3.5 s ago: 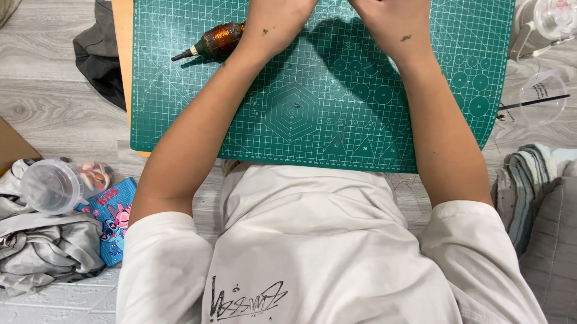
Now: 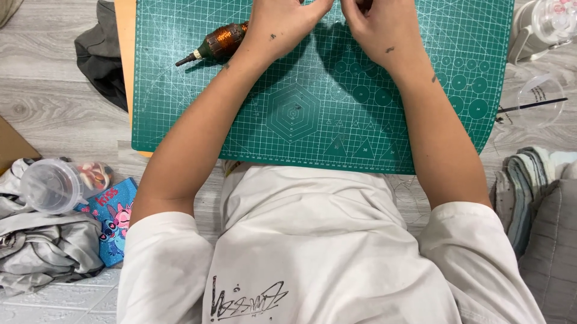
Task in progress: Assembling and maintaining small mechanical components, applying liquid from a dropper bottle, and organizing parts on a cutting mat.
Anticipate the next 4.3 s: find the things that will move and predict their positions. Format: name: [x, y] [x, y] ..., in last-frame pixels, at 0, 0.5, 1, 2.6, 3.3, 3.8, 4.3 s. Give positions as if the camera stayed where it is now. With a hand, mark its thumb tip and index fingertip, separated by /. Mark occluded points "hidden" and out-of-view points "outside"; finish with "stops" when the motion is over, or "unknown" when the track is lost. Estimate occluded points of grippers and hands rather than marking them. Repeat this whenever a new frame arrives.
thin copper wire: hidden hidden hidden [419, 4] [392, 69] [370, 122] [383, 17]
left hand: outside/[305, 7] outside/[304, 7] outside/[303, 8] outside [345, 11]/[356, 5] [409, 52]/[424, 32] [374, 14]/[365, 23]

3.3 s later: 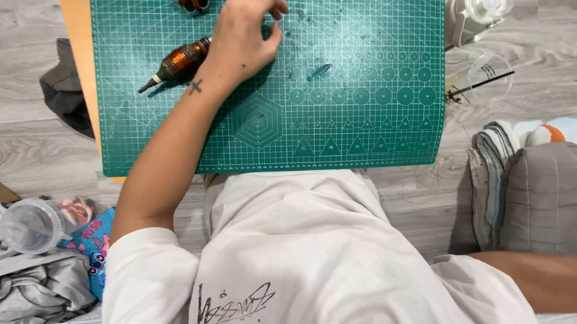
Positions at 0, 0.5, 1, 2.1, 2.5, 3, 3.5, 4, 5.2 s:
thin copper wire: [321, 69] [305, 119] [301, 23] [280, 89] [278, 90] [271, 101] [314, 97] [308, 91] [318, 90]
left hand: [276, 21]/[284, 14] [318, 52]/[332, 33] [288, 22]/[285, 30] [296, 35]/[297, 39] [297, 41]/[297, 45] [298, 46]/[303, 29] [295, 39]/[301, 43] [295, 39]/[298, 43] [297, 40]/[292, 40]

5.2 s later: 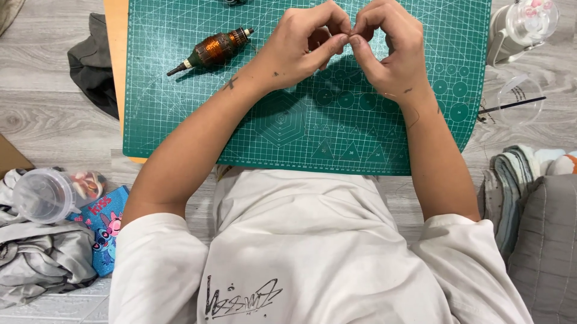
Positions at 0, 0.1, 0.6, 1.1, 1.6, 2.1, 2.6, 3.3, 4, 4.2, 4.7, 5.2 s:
thin copper wire: [362, 93] [362, 93] [377, 96] [382, 101] [367, 88] [369, 88] [384, 88] [353, 95] [350, 111] [330, 111] [307, 111] [289, 111]
left hand: [351, 39]/[345, 39] [349, 40]/[344, 39] [347, 45]/[345, 48] [347, 41]/[350, 40] [347, 39]/[347, 37] [347, 42]/[349, 42] [346, 40]/[349, 42] [352, 43]/[345, 36] [342, 57]/[323, 47] [343, 55]/[324, 44] [345, 67]/[340, 58] [346, 90]/[347, 83]
right hand: [351, 33]/[357, 37] [351, 34]/[357, 37] [357, 43]/[358, 47] [362, 49]/[364, 54] [350, 41]/[342, 25] [346, 51]/[354, 47] [372, 31]/[377, 41] [353, 40]/[362, 41] [374, 29]/[374, 32] [392, 15]/[393, 18] [418, 76]/[414, 74] [493, 120]/[509, 120]

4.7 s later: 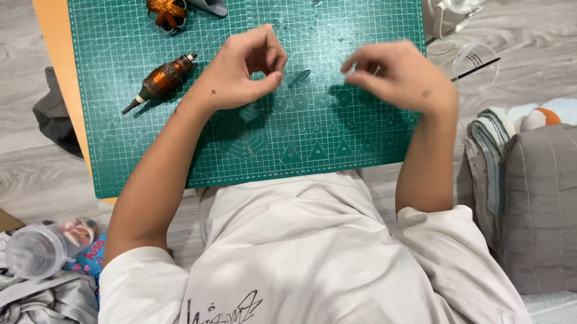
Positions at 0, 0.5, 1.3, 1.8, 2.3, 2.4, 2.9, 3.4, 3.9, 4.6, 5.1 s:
clear plastic drink cup: [472, 67] [463, 71] [486, 148] [381, 255] [373, 261] [370, 261] [363, 261] [310, 258] [217, 246] [175, 223] [163, 219]
long black plastic spoon: [471, 72] [471, 72] [496, 132] [367, 260] [366, 259] [364, 259] [358, 257] [314, 259] [230, 224] [180, 199] [183, 210]
thin copper wire: [264, 122] [246, 126] [268, 110] [282, 101] [284, 95] [283, 94] [294, 103] [303, 97] stops
left hand: [278, 75]/[268, 69] [291, 96]/[288, 89] [289, 73]/[285, 73] [290, 74]/[286, 76] [287, 66]/[285, 68] [286, 63]/[286, 63] [246, 26]/[261, 27] [246, 319]/[274, 313] outside/[226, 301] [207, 253]/[143, 248] [195, 250]/[127, 247]
right hand: [355, 68]/[351, 67] [448, 92]/[462, 89] [544, 186]/[531, 105] [435, 300]/[391, 237] [428, 297]/[390, 253] [424, 299]/[387, 253] [414, 300]/[441, 279] [367, 298]/[330, 254] [280, 288]/[288, 232] [202, 213]/[199, 197] [210, 253]/[204, 227]

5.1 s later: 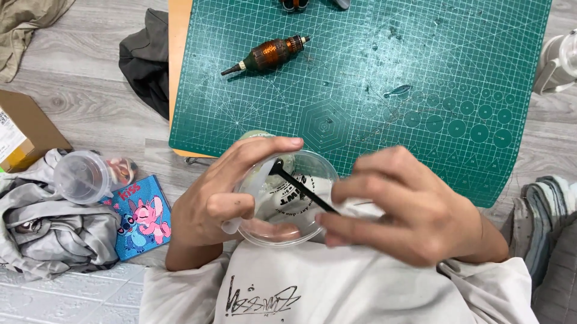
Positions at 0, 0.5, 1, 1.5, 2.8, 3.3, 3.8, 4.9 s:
clear plastic drink cup: [281, 192] [293, 187] [300, 186] [306, 191] [310, 210] [312, 210] [316, 233] [322, 258]
long black plastic spoon: [305, 190] [296, 195] [303, 190] [310, 179] [342, 217] [332, 205] [402, 223] [400, 268]
left hand: [295, 231]/[239, 207] [305, 222]/[249, 200] [292, 207]/[293, 165] [295, 203]/[318, 154] [302, 257]/[293, 206] [290, 251]/[301, 209] [294, 281]/[300, 229] [298, 297]/[320, 240]
right hand: [321, 241]/[323, 213] [317, 255]/[323, 233] [310, 237]/[318, 217] [329, 206]/[326, 192] [420, 236]/[401, 231] [377, 252]/[362, 224] [445, 231]/[428, 225] [489, 288]/[470, 277]

